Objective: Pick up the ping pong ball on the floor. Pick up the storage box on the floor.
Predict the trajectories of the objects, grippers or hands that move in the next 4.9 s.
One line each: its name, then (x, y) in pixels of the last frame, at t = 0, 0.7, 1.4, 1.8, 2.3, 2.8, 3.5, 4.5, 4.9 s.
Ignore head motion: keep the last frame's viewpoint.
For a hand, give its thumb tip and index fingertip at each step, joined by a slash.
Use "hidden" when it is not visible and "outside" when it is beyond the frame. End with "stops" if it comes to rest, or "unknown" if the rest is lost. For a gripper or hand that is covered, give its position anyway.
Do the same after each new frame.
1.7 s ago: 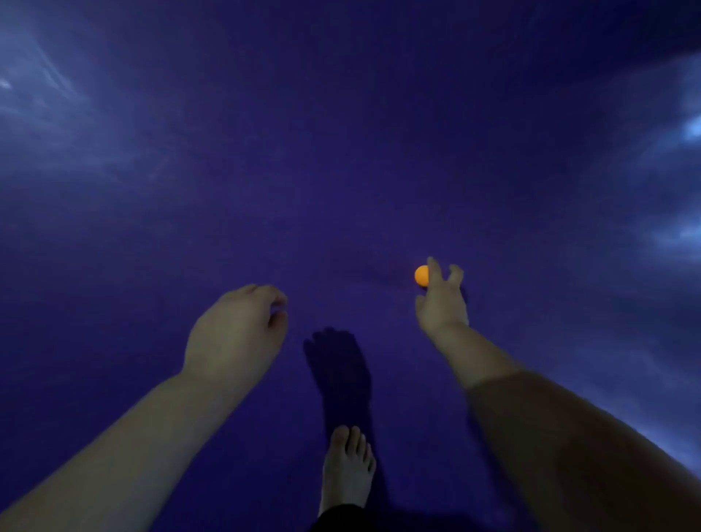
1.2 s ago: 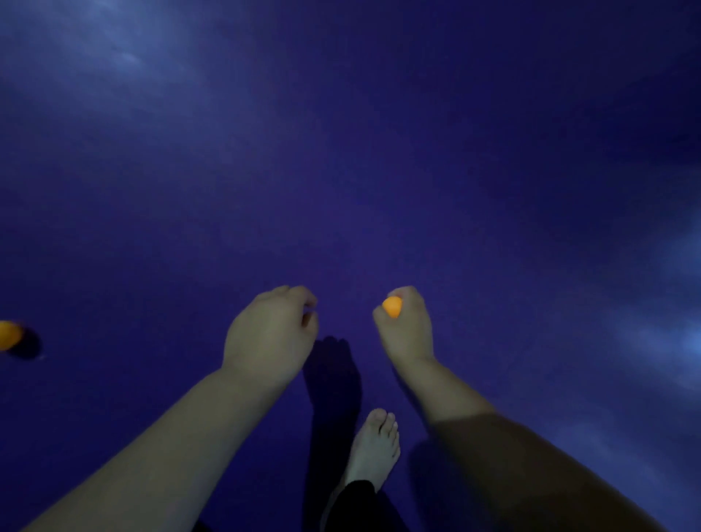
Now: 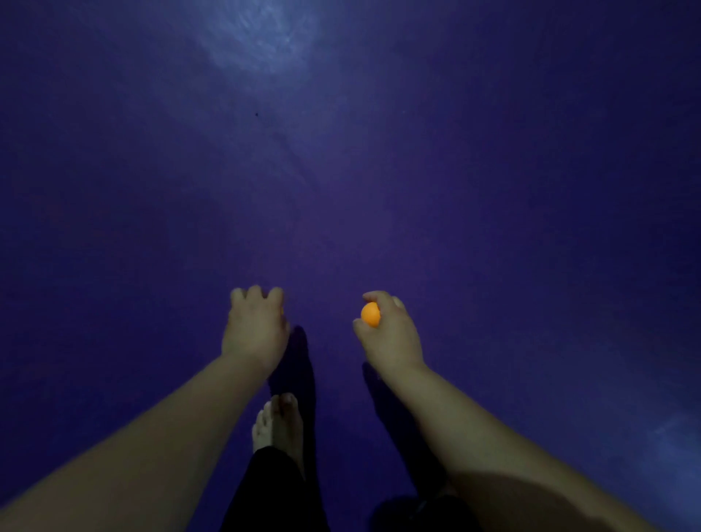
orange ping pong ball: (371, 314) hidden hidden hidden hidden hidden hidden outside outside

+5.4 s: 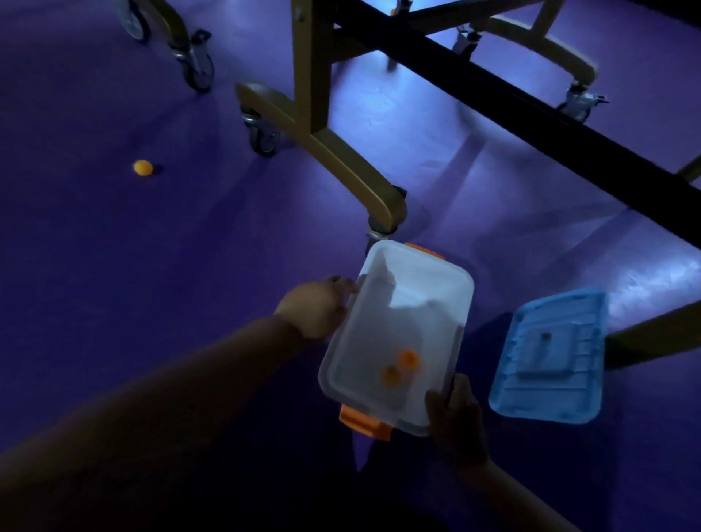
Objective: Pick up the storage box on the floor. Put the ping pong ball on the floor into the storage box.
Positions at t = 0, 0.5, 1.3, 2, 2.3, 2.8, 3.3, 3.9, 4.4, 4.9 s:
white storage box with orange latches: (398, 338) (199, 280) outside outside outside outside outside outside outside outside
left hand: (345, 303)/(355, 280) (67, 292)/(91, 238) outside outside outside outside outside outside outside outside
right hand: (430, 383)/(442, 394) (261, 316)/(265, 313) outside outside outside outside outside outside outside outside

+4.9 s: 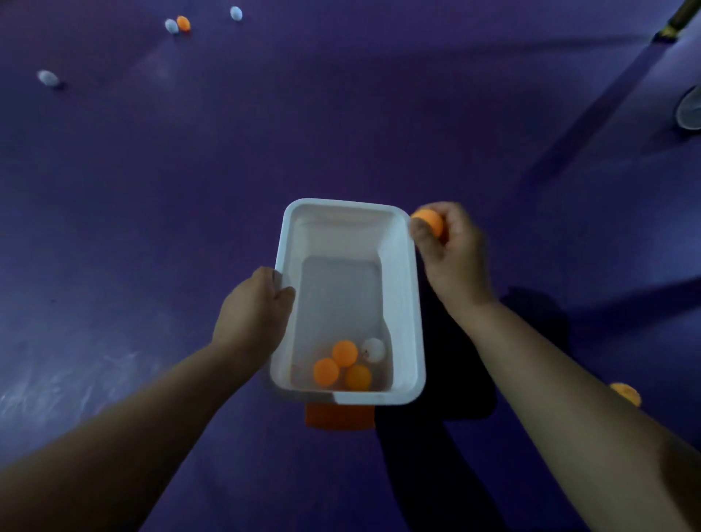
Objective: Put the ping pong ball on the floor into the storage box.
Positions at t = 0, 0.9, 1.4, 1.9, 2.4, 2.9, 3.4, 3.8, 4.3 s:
white storage box with orange latches: (347, 302) (372, 295) outside hidden hidden hidden hidden hidden hidden
orange ping pong ball: (427, 224) (395, 325) (395, 325) hidden hidden hidden hidden hidden hidden
orange ping pong ball: (624, 394) (504, 282) outside stops
left hand: (284, 283)/(276, 293) (312, 279)/(298, 294) outside unknown
right hand: (410, 219)/(418, 215) (488, 270)/(496, 264) (67, 165)/(91, 199) unknown

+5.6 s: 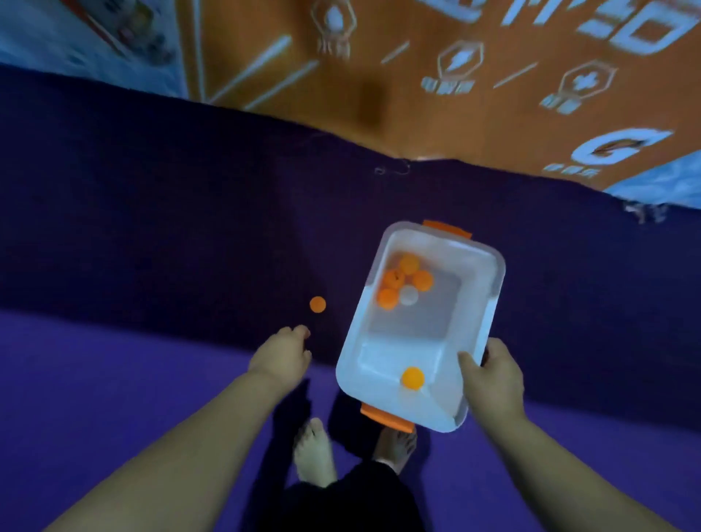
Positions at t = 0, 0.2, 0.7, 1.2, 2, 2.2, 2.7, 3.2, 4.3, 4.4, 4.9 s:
white storage box with orange latches: (422, 326) (410, 303) (427, 318) (663, 337) hidden hidden hidden hidden outside outside outside
orange ping pong ball: (318, 304) (318, 304) (344, 298) (692, 396) hidden hidden hidden hidden hidden hidden hidden
left hand: (306, 346)/(305, 325) (317, 314)/(310, 292) (353, 299)/(345, 292) (646, 298)/(599, 130) unknown
right hand: (464, 350)/(469, 355) (441, 325)/(445, 330) (466, 332)/(468, 339) outside unknown

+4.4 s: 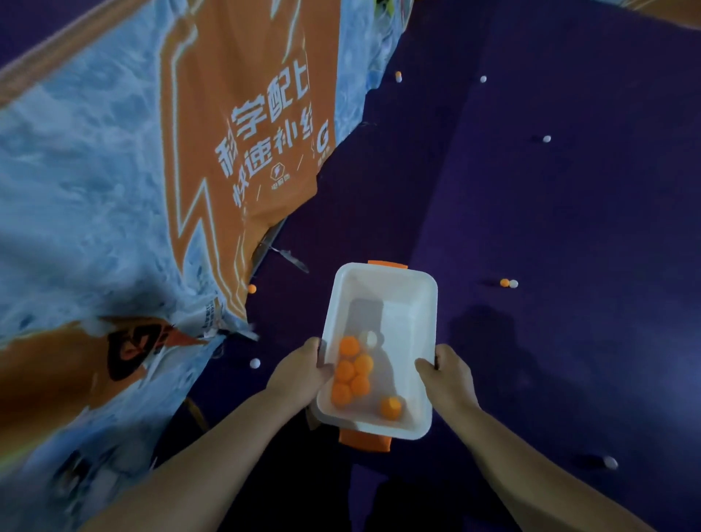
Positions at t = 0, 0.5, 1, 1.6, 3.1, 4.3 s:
white storage box with orange latches: (377, 350) (373, 279) (349, 286) (333, 283) stops
left hand: (333, 361)/(325, 348) (336, 285)/(332, 282) (324, 288)/(319, 284) (311, 287)/(310, 286) (272, 287)/(261, 279) (327, 292)/(326, 282)
right hand: (421, 361)/(428, 369) (405, 281)/(412, 283) (368, 287)/(372, 289) (348, 284)/(350, 284) (344, 291)/(345, 277) (364, 289)/(364, 283)

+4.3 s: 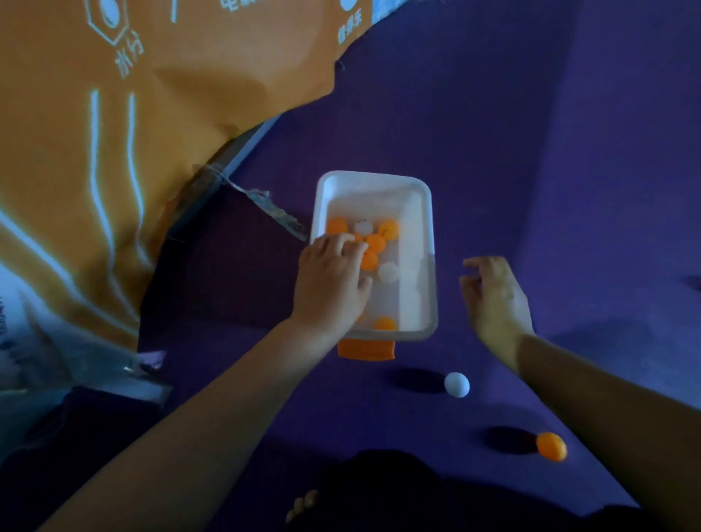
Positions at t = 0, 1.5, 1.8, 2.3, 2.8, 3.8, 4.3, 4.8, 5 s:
white storage box with orange latches: (372, 257) (372, 257) (372, 257) (428, 248) (584, 278) (698, 327) (696, 329) outside outside
white ping pong ball: (457, 384) (513, 267) (399, 278) (399, 278) hidden hidden hidden hidden hidden
orange ping pong ball: (551, 445) (489, 241) (374, 262) hidden hidden hidden hidden hidden hidden
left hand: (362, 280)/(360, 251) (438, 350)/(414, 337) (369, 286)/(364, 279) (369, 243)/(361, 245) (527, 249)/(512, 253) (673, 304)/(655, 297) (671, 302)/(654, 292) (686, 308)/(662, 292) outside/(689, 312)
right hand: (468, 277)/(467, 262) (480, 245)/(500, 225) (439, 254)/(453, 231) (481, 294)/(485, 291) (694, 351)/outside outside outside outside outside

